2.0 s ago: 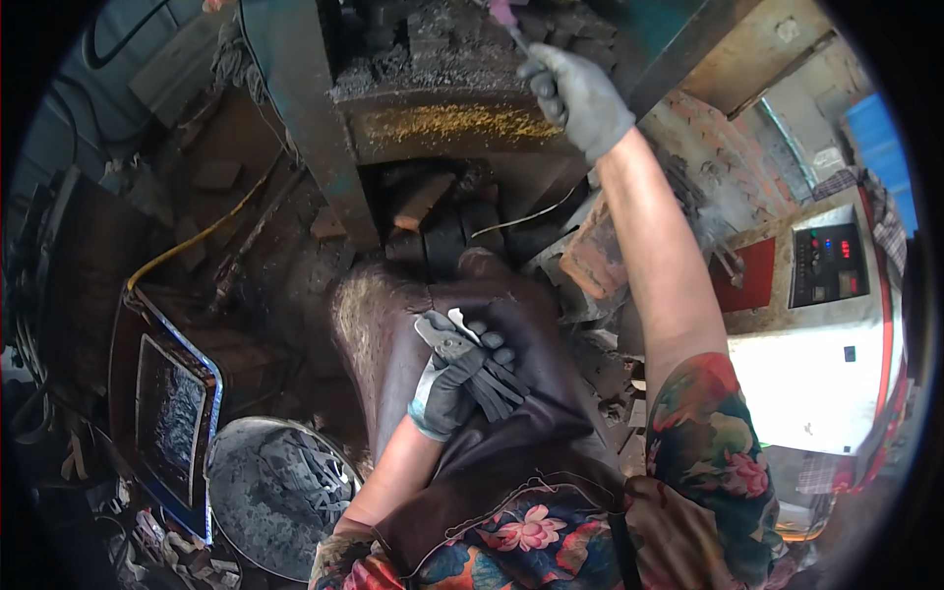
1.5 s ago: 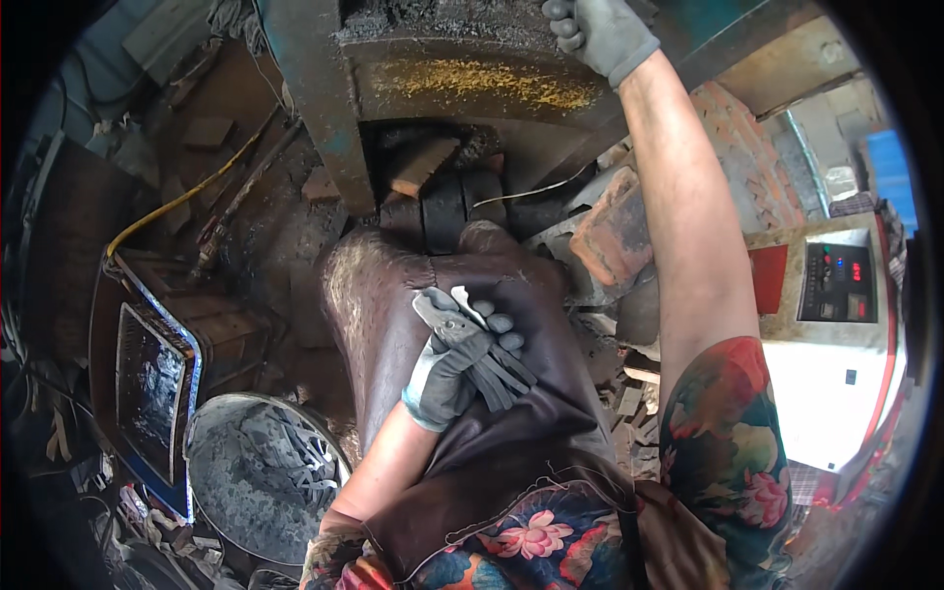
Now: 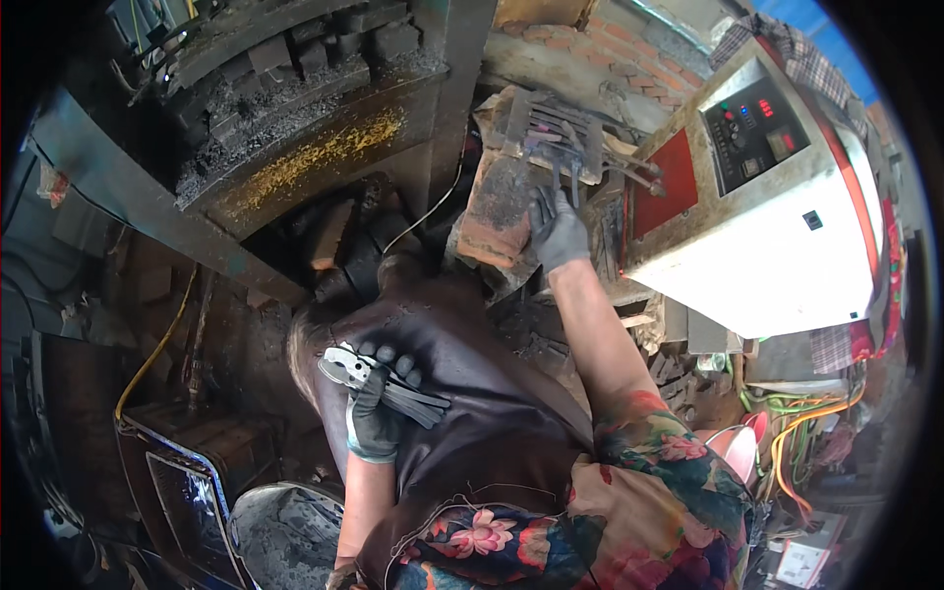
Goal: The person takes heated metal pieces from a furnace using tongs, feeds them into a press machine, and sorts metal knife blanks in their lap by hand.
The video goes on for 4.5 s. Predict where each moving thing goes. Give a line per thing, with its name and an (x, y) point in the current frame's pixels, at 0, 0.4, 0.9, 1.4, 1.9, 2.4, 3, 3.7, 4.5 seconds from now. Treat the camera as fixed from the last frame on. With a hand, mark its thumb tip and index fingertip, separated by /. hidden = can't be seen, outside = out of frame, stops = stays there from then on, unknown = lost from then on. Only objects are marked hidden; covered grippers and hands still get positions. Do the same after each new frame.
bunch of flat metal blanks: (381, 382) (384, 381) (402, 396) (382, 381) (385, 383) (376, 384) stops
metal knife blank: hidden (280, 66) (95, 475) hidden hidden hidden hidden hidden hidden
metal knife blank: (528, 162) (526, 167) (524, 172) (521, 179) (305, 64) (302, 70) (298, 78) (298, 78) hidden
left hand: (379, 375)/(368, 350) (385, 375)/(379, 347) (389, 380)/(387, 356) (385, 374)/(377, 350) (385, 376)/(382, 347) (376, 375)/(372, 343) stops
right hand: (560, 192)/(546, 187) (317, 75)/(306, 116) (189, 349)/(162, 307) (517, 190)/(505, 204) (305, 60)/(306, 85) (363, 147)/(363, 186) (526, 245)/(510, 256) (376, 88)/(357, 124) (512, 189)/(489, 204)

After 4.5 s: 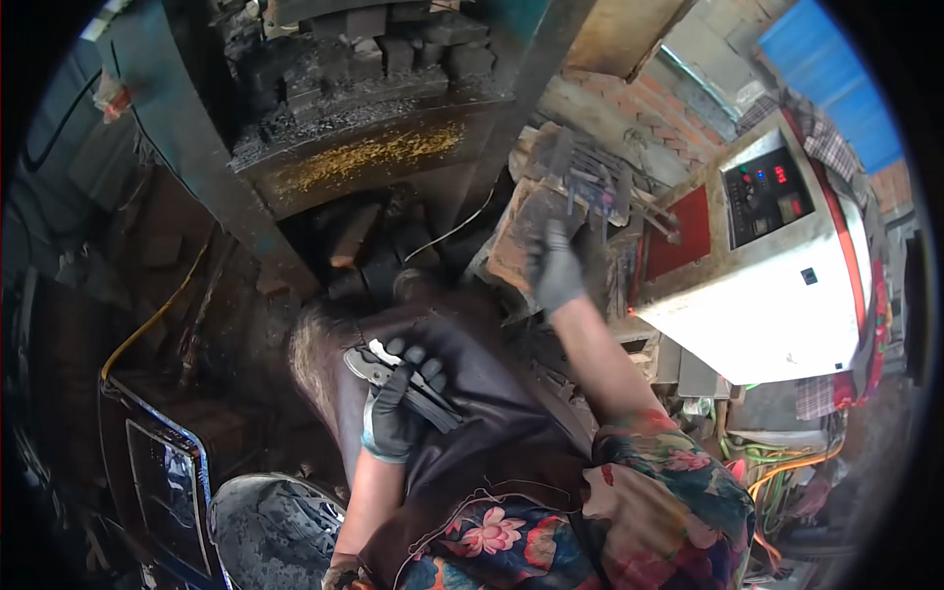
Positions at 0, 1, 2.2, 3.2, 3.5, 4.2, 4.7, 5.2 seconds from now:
bunch of flat metal blanks: (401, 383) (405, 384) (409, 394) (412, 383) (439, 421) (410, 386) stops
metal knife blank: hidden hidden (607, 203) hidden hidden (590, 221) (392, 84) (404, 73)
metal knife blank: (572, 199) (367, 64) (373, 52) (394, 68) (170, 305) hidden hidden hidden
left hand: (404, 372)/(398, 344) (408, 371)/(408, 343) (413, 389)/(409, 352) (414, 370)/(426, 348) (415, 381)/(425, 365) (417, 370)/(423, 349) (416, 373)/(425, 350) (419, 377)/(432, 354)
right hand: (551, 217)/(528, 228) (405, 62)/(386, 101) (517, 365)/(515, 377) (384, 56)/(366, 83) (242, 341)/(234, 309) (598, 241)/(582, 241) (431, 71)/(407, 95) (387, 50)/(370, 75)

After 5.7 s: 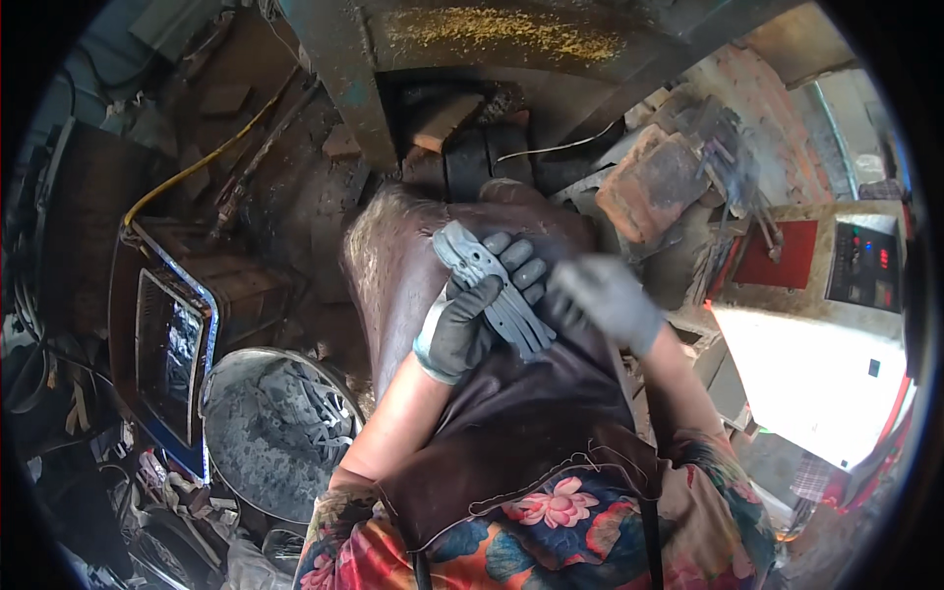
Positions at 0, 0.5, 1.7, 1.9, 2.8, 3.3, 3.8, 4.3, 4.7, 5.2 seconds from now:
bunch of flat metal blanks: (491, 291) (480, 294) (486, 300) (492, 300) (497, 334) (481, 301) (479, 296) (486, 297) (494, 294) (483, 299)
metal knife blank: (703, 163) (703, 163) (703, 163) (703, 163) (697, 164) (694, 164) (630, 3) outside outside outside
metal knife blank: hidden (508, 284) (698, 209) (713, 187) stops
left hand: (492, 278)/(504, 237) (493, 279)/(488, 249) (498, 279)/(502, 269) (501, 277)/(503, 270) (496, 280)/(505, 301) (494, 275)/(511, 271) (498, 281)/(515, 275) (502, 282)/(523, 278) (494, 283)/(520, 262) (489, 287)/(488, 255)
right hand: (560, 269)/(555, 287) (534, 327)/(541, 314) (675, 247)/(673, 227) (699, 209)/(691, 196) (360, 130)/(334, 127) (696, 172)/(670, 166) (672, 70)/(636, 92) outside (625, 165)/(585, 190) (531, 320)/(544, 324)

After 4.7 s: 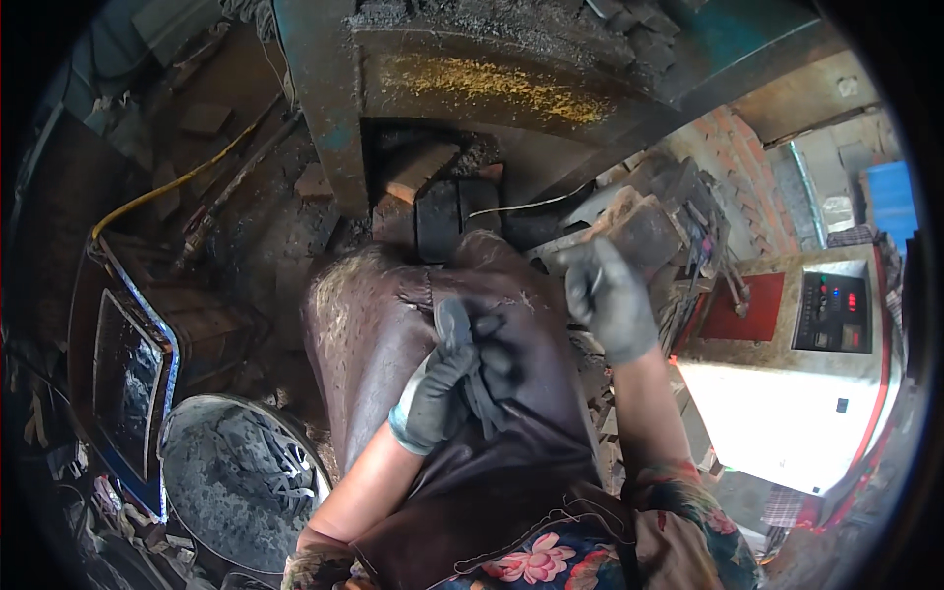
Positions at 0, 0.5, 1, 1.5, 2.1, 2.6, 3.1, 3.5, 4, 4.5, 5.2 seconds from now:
metal knife blank: (577, 5) (570, 2) (570, 2) (570, 2) (515, 75) hidden hidden hidden hidden hidden hidden
metal knife blank: (686, 263) (686, 263) (686, 263) (686, 263) (686, 263) (686, 263) (679, 211) (579, 6) (572, 3) stops
metal knife blank: hidden (468, 347) (669, 259) (670, 232) stops
metal knife blank: hidden hidden hidden hidden hidden hidden hidden hidden hidden (459, 343) (555, 311)
left hand: (469, 351)/(494, 329) (462, 354)/(462, 320) (463, 343)/(467, 316) (461, 346)/(476, 322) (474, 358)/(491, 342) (466, 345)/(473, 320) (468, 344)/(483, 324) (468, 349)/(485, 326) (463, 348)/(482, 321) (454, 339)/(454, 292) (451, 331)/(461, 322)
right hand: (607, 235)/(564, 258) (503, 386)/(514, 388) (652, 286)/(630, 282) (650, 211)/(629, 206) (514, 189)/(476, 205) (673, 289)/(645, 288) (684, 276)/(655, 286) (607, 18)/(571, 39) (644, 178)/(576, 202) (508, 372)/(510, 350) (590, 370)/(570, 372)

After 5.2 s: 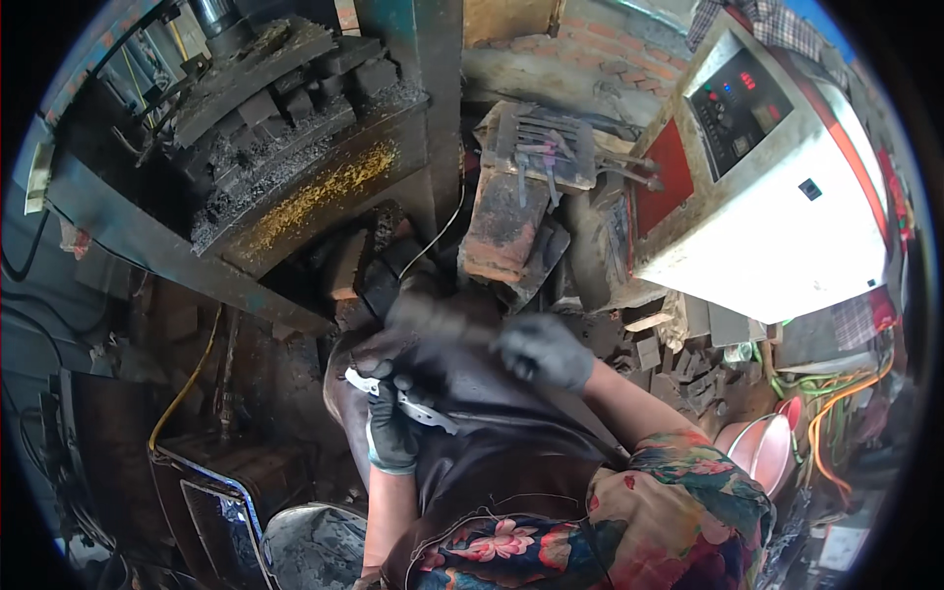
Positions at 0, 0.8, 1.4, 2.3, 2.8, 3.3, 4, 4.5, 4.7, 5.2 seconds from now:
bunch of flat metal blanks: (398, 401) (405, 400) (436, 439) (408, 400) stops
metal knife blank: (283, 118) (283, 118) (163, 398) hidden hidden hidden hidden hidden hidden hidden
metal knife blank: (552, 177) hidden hidden (504, 172) (297, 115) (298, 110) (299, 104) (298, 100) (304, 93) (292, 102)
left hand: (383, 383)/(392, 371) (399, 385)/(410, 367) (413, 385)/(426, 376) (398, 386)/(413, 369) stops
right hand: (505, 350)/(497, 359) (450, 169)/(436, 191) (240, 416)/(216, 382) (545, 218)/(523, 228) (300, 104)/(291, 134) (380, 165)/(360, 206) (296, 105)/(297, 137) (294, 94)/(291, 120) (300, 90)/(299, 114) (291, 94)/(291, 123)

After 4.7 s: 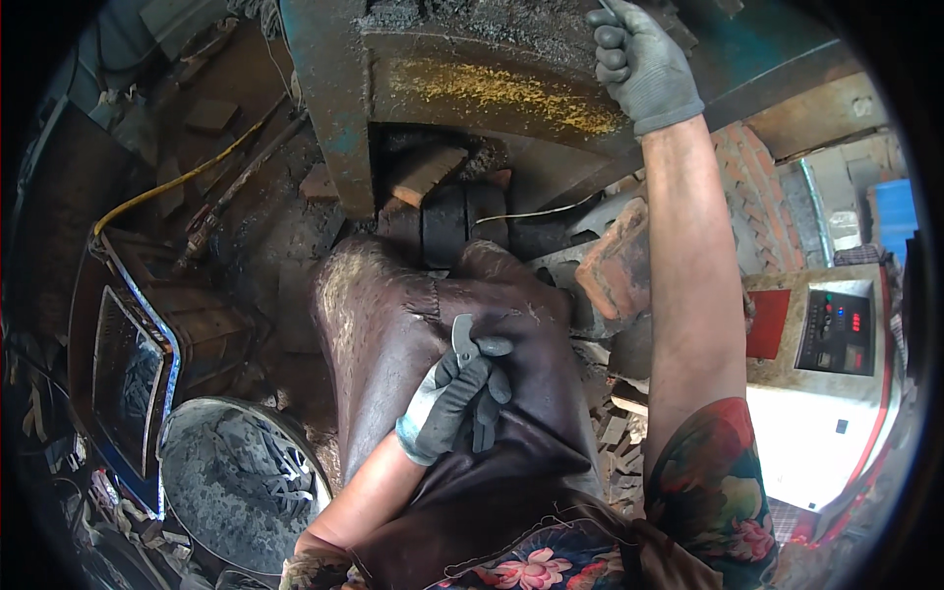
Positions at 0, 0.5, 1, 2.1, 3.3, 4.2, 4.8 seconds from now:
bunch of flat metal blanks: (475, 376) (474, 375) (475, 365) (455, 374) (457, 425) (466, 379) (472, 377)
metal knife blank: (609, 7) (599, 3) hidden outside (52, 227) hidden hidden
metal knife blank: hidden hidden hidden (674, 238) (674, 238) (679, 242) (641, 53)
left hand: (478, 360)/(499, 348) (479, 360)/(500, 347) (472, 358)/(489, 312) (458, 342)/(474, 326) (482, 379)/(482, 369) (474, 348)/(487, 331) (477, 356)/(500, 336)
right hand: (621, 5)/(604, 21) (630, 4)/(599, 21) (557, 331)/(538, 347) (670, 311)/(661, 299) (213, 309)/(190, 167) (683, 258)/(655, 252) (664, 111)/(628, 130)

